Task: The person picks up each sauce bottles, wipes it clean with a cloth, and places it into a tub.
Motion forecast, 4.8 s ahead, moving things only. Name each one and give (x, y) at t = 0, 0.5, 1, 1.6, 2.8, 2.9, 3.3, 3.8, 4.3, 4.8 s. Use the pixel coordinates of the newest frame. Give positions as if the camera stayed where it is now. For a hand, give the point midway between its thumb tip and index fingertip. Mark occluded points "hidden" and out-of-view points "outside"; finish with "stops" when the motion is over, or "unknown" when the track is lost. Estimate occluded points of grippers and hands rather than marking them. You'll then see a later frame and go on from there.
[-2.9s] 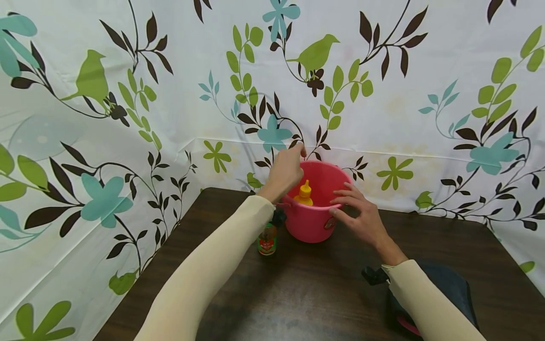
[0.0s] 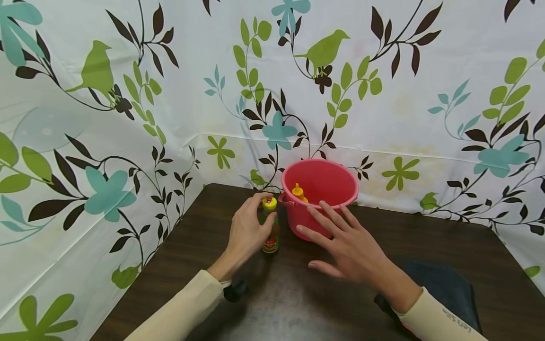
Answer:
green-labeled sauce bottle with yellow cap: (271, 228) (271, 228) (268, 228) (287, 241) (319, 247) (319, 247) (319, 247) (319, 247) (309, 262) (309, 260)
left hand: (265, 204) (261, 208) (259, 208) (281, 222) (325, 242) (329, 245) (328, 248) (327, 248) (311, 231) (309, 233)
right hand: (296, 248) (288, 261) (289, 259) (315, 256) (338, 276) (345, 273) (373, 275) (382, 294) stops

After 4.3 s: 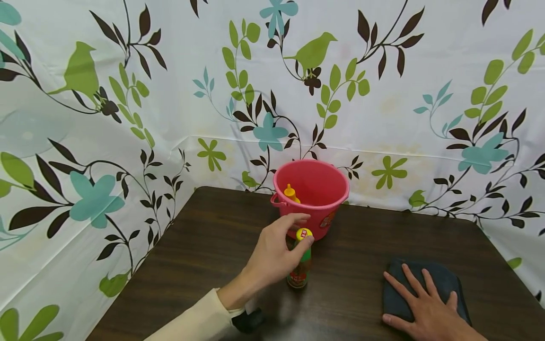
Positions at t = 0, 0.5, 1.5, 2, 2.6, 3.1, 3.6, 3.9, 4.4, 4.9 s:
dark gray cloth with pink lining: (425, 291) (425, 291) (426, 286) (415, 275) (395, 268) (373, 260) (333, 259) (322, 257) stops
right hand: (375, 293) (374, 294) (387, 279) (407, 253) unknown

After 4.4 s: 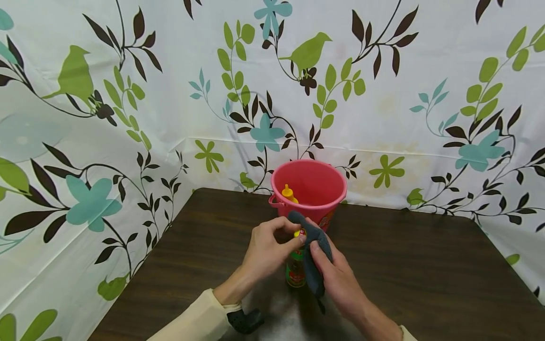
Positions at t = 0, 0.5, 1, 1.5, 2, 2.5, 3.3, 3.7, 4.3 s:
dark gray cloth with pink lining: (313, 256) (312, 257) (313, 265) (314, 276) (314, 282) (314, 283) (314, 282) (314, 279) (315, 265)
right hand: (298, 229) (298, 228) (299, 243) (302, 253) (300, 259) (299, 259) (300, 256) (301, 251) (302, 237)

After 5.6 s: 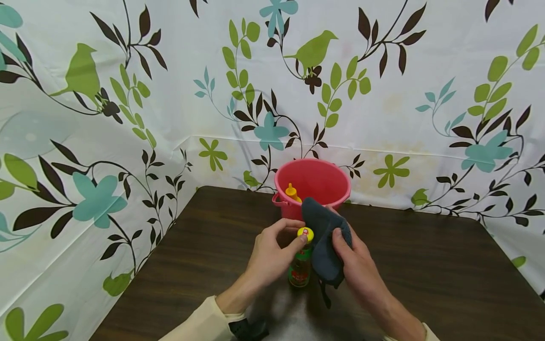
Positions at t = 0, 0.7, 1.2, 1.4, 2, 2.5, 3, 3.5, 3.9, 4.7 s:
dark gray cloth with pink lining: (325, 242) (314, 250) (316, 269) (317, 273) (316, 280) (316, 281) (316, 279) (317, 270) (322, 251) (329, 244)
right hand: (321, 216) (304, 227) (303, 243) (303, 246) (301, 257) (306, 263) (301, 253) (307, 246) (317, 232) (329, 229)

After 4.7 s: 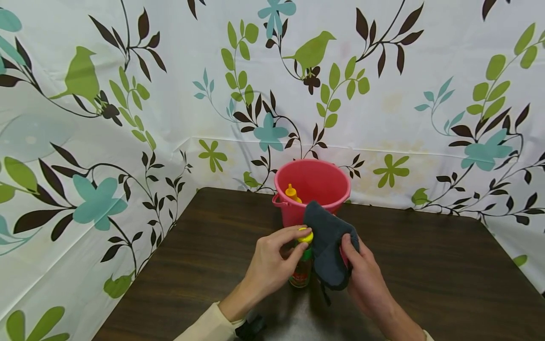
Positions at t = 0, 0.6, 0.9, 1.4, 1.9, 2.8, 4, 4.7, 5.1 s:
dark gray cloth with pink lining: (329, 244) (324, 247) (321, 250) (318, 251) (317, 263) (317, 278) (319, 270) (322, 252) (327, 247)
right hand: (329, 229) (320, 231) (311, 232) (303, 238) (303, 250) (301, 263) (305, 248) (317, 237) (323, 232)

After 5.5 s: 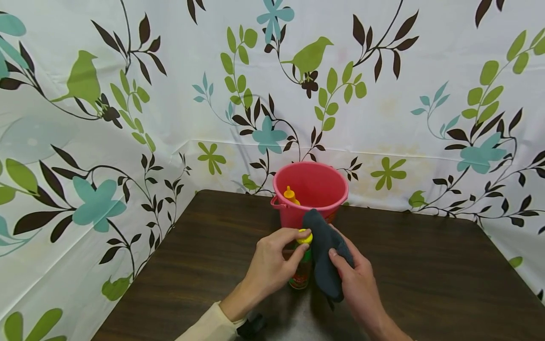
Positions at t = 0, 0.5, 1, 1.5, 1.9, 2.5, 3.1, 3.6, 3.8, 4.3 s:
dark gray cloth with pink lining: (324, 254) (319, 256) (313, 254) (314, 262) (316, 274) (316, 281) (317, 281) (317, 280) (317, 277) (318, 269)
right hand: (319, 235) (305, 239) (298, 236) (298, 242) (299, 253) (299, 263) (298, 263) (299, 261) (299, 257) (303, 247)

